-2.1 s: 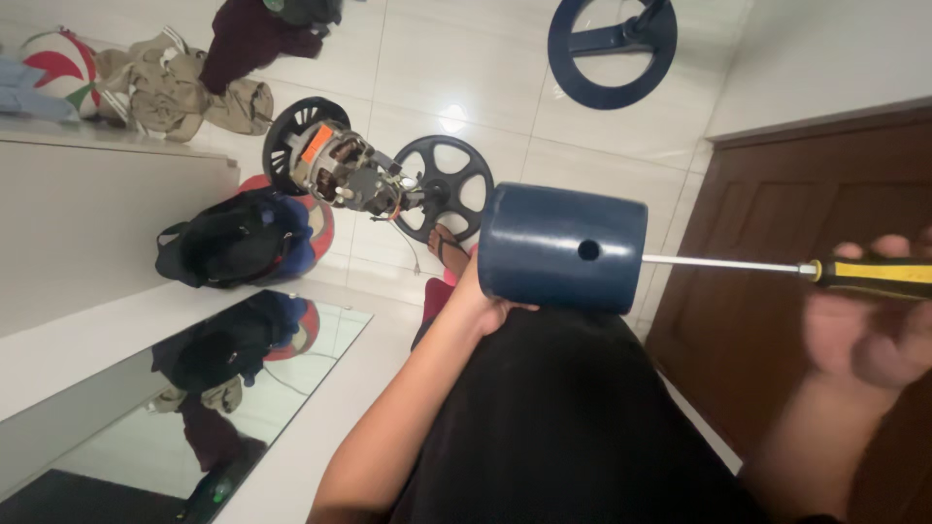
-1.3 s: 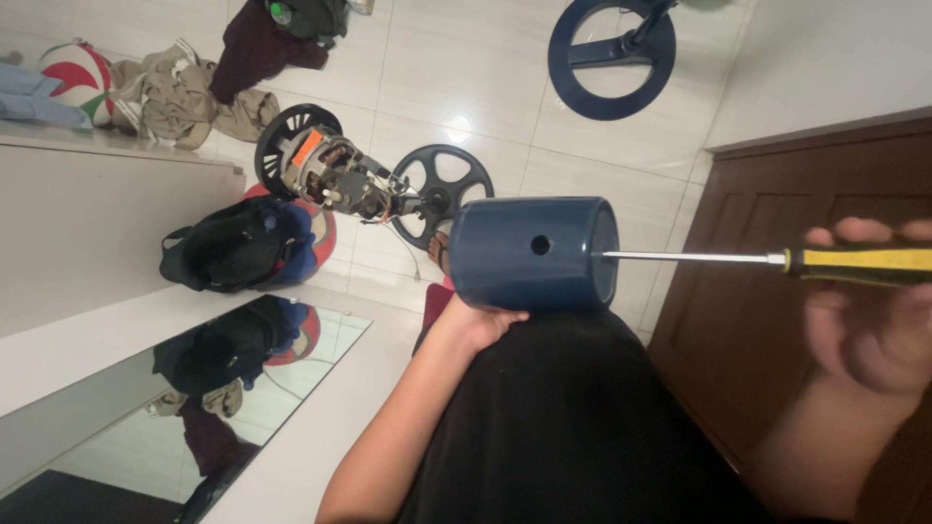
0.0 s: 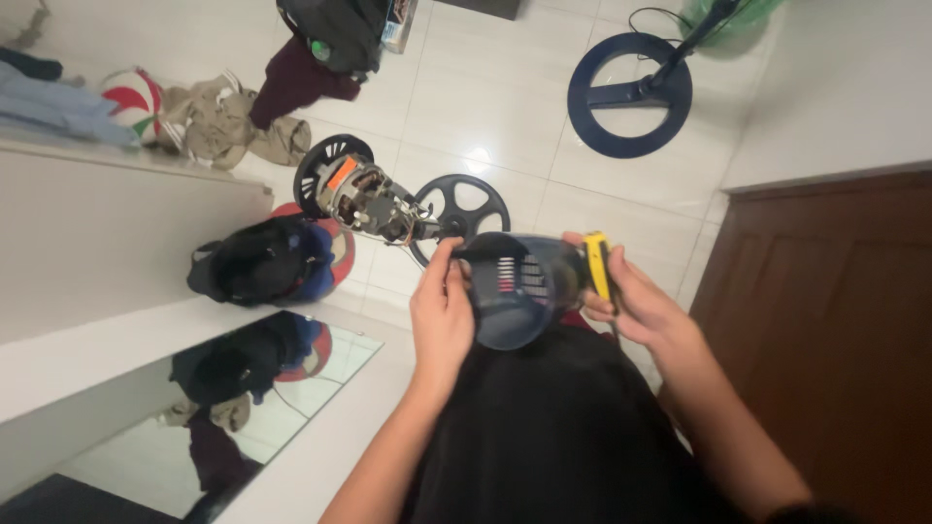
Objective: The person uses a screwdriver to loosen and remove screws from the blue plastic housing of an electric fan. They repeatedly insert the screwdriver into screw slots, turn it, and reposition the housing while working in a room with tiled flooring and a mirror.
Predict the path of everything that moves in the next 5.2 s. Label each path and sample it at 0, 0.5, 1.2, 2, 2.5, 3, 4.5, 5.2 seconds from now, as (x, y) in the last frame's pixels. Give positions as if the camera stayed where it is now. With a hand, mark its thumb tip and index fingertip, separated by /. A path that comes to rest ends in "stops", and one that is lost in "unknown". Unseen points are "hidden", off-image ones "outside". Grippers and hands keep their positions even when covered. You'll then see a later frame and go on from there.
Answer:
blue plastic fan motor housing: (521, 288) (559, 290) (563, 300) (587, 376) (594, 375) (592, 370) (594, 373) (584, 356)
yellow and black screwdriver: (597, 268) hidden hidden (739, 362) (748, 368) (738, 364) (742, 372) (814, 352)
left hand: (453, 271)/(457, 245) (502, 277)/(458, 211) (529, 368)/(474, 251) (513, 433)/(542, 302) (520, 427)/(548, 299) (520, 423)/(550, 291) (522, 425)/(552, 292) (502, 410)/(527, 280)
right hand: (622, 238)/(564, 239) (574, 250)/(549, 251) (612, 226)/(590, 239) (857, 410)/(807, 316) (848, 410)/(803, 325) (827, 402)/(788, 323) (820, 413)/(798, 336) outside/(909, 340)

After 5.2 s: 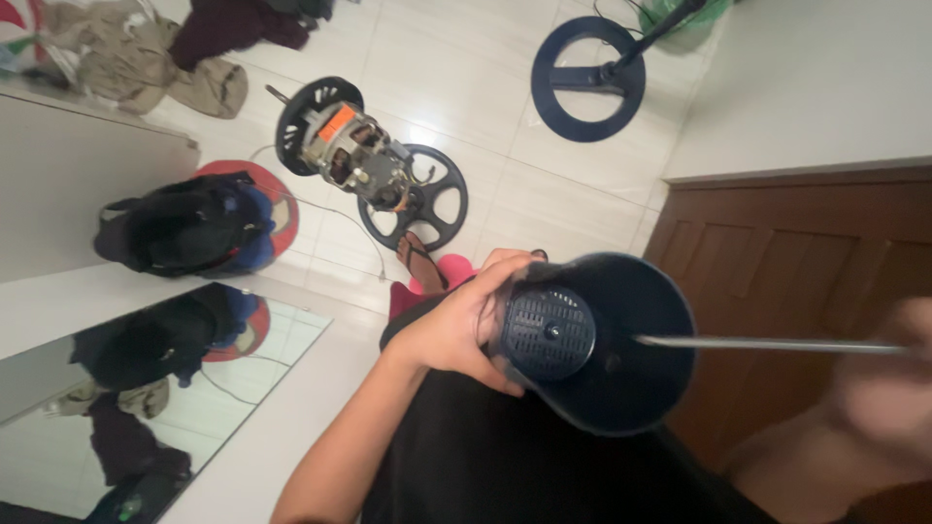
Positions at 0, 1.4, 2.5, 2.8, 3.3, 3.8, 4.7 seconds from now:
blue plastic fan motor housing: (594, 342) (428, 319) (414, 338) (409, 338) (390, 322) (293, 269) (300, 191)
yellow and black screwdriver: (837, 346) (466, 208) (461, 188) (518, 200) (572, 253) (518, 245) (515, 241)
left hand: (506, 394)/(538, 261) (420, 266)/(439, 251) (404, 296)/(428, 298) (397, 290)/(421, 290) (376, 280)/(400, 276) (297, 223)/(323, 200) (294, 143)/(309, 112)
right hand: outside (417, 222)/(448, 198) (417, 192)/(436, 172) (532, 191)/(518, 194) (553, 311)/(548, 269) (523, 273)/(527, 233) (516, 270)/(520, 231)

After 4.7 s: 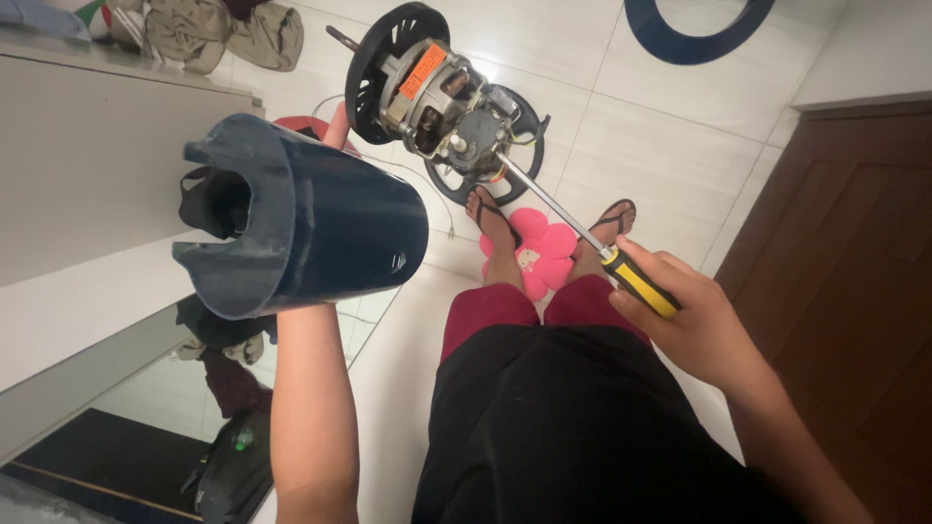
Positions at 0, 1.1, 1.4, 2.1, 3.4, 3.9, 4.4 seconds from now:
blue plastic fan motor housing: (306, 218) (315, 205) (313, 208) (490, 298) (525, 163) (504, 116) (498, 116)
yellow and black screwdriver: (609, 256) (616, 244) (636, 249) (681, 261) (616, 86) (595, 101) (588, 126)
left hand: (285, 156)/(303, 103) (283, 182)/(304, 130) (275, 180)/(299, 127) (460, 268)/(501, 241) (483, 200)/(545, 144) (473, 170)/(540, 124) (463, 179)/(537, 124)
right hand: (613, 300)/(616, 240) (635, 271)/(614, 256) (663, 236)/(620, 274) (662, 322)/(649, 275) (573, 176)/(583, 106) (552, 203)/(568, 86) (504, 228)/(582, 86)

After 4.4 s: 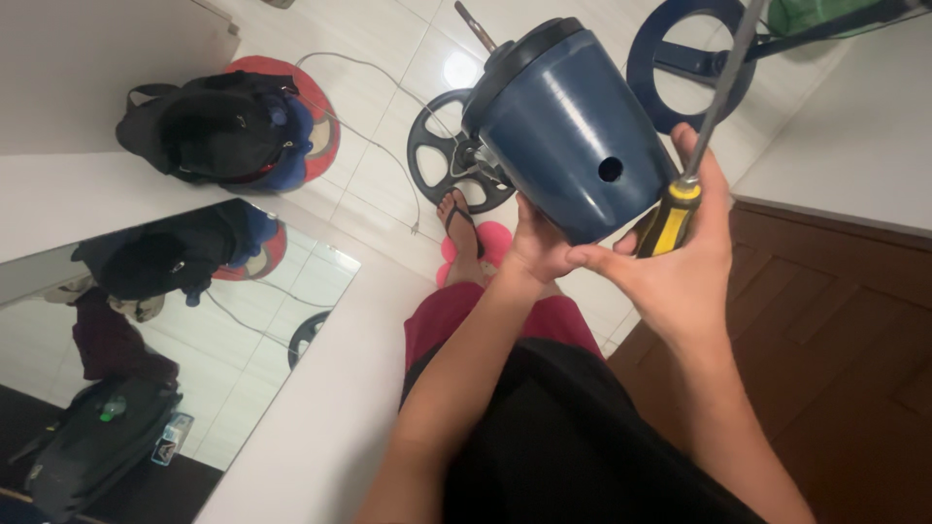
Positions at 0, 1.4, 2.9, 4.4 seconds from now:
yellow and black screwdriver: (687, 182) (696, 202) (673, 206) (688, 177)
left hand: (510, 191)/(589, 158) (499, 53)/(505, 24) (501, 51)/(528, 35) (560, 231)/(459, 88)
right hand: (571, 255)/(686, 143) (587, 223)/(685, 154) (567, 224)/(661, 152) (594, 233)/(657, 146)

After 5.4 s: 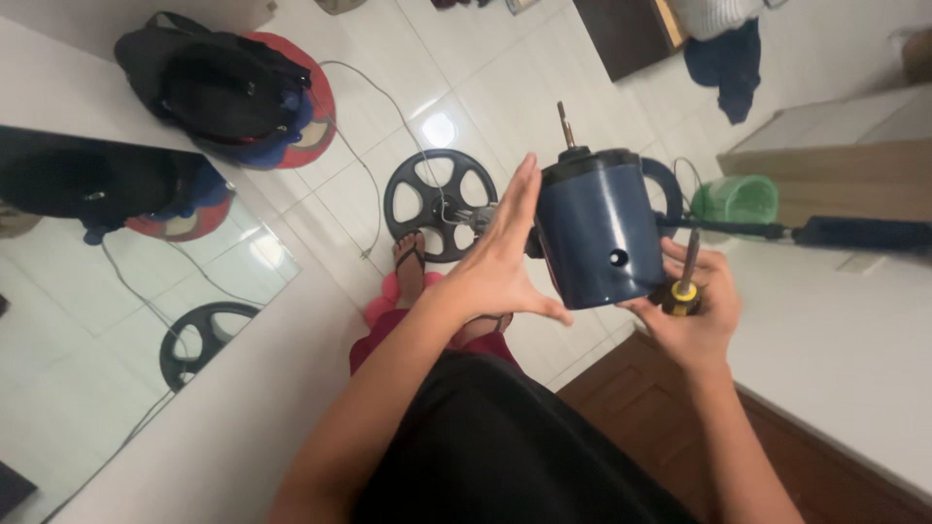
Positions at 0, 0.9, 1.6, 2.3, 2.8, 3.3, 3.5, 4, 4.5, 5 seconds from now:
blue plastic fan motor housing: (599, 233) (601, 243) (585, 235) (611, 213) (575, 250) (583, 248) (580, 243) (580, 246) (567, 239) (571, 237)
yellow and black screwdriver: (684, 288) (672, 198) (634, 189) (646, 140) (606, 174) (604, 181) (608, 168) (618, 175) (617, 181) (613, 183)
left hand: (566, 324)/(531, 167) (577, 329)/(540, 185) (568, 319)/(515, 168) (626, 304)/(596, 140) (580, 206)/(570, 171) (599, 241)/(581, 174) (593, 216)/(573, 165) (594, 249)/(548, 170) (536, 287)/(507, 176) (546, 281)/(522, 165)
right hand: (620, 297)/(669, 266) (665, 224)/(637, 158) (640, 286)/(615, 167) (647, 162)/(617, 144) (596, 216)/(578, 188) (594, 228)/(577, 188) (600, 214)/(585, 180) (604, 215)/(590, 182) (634, 216)/(575, 179) (627, 217)/(576, 178)

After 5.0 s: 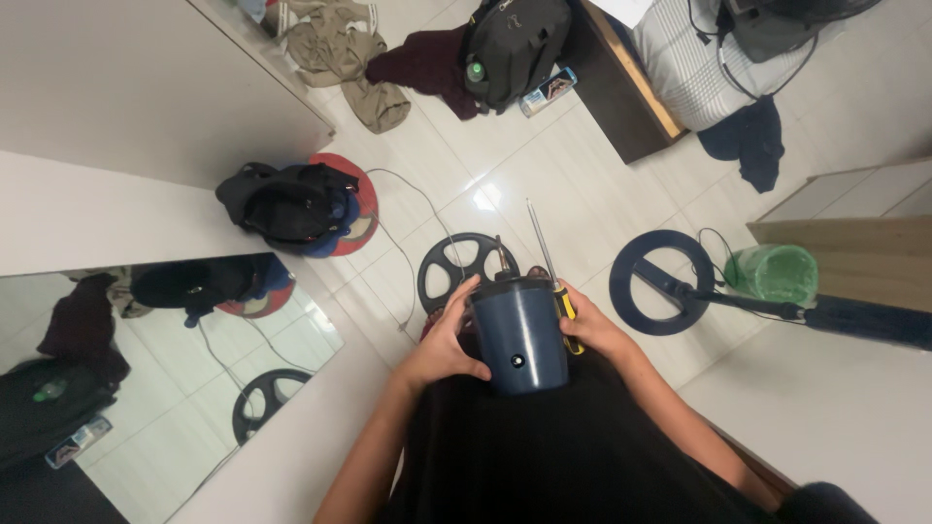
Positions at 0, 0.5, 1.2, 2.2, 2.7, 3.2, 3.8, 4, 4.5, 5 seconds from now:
blue plastic fan motor housing: (520, 339) (523, 334) (521, 322) (513, 317) (514, 317) (518, 317) (520, 321) stops
yellow and black screwdriver: (558, 290) (552, 286) (622, 458) (560, 458) (564, 457) (558, 455) (568, 444) (573, 452) (574, 457) (578, 450)
left hand: (492, 381)/(477, 280) (504, 408)/(498, 286) (504, 377)/(484, 264) (499, 368)/(472, 265) (501, 368)/(474, 265) (504, 371)/(480, 266) (507, 373)/(484, 270) stops
right hand: (561, 324)/(535, 280) (556, 313)/(531, 281) (605, 485)/(619, 445) (553, 494)/(562, 448) (560, 490)/(567, 448) (568, 458)/(547, 450) (571, 459)/(567, 448) (588, 443)/(565, 451) (591, 468)/(579, 450) (617, 470)/(610, 465)

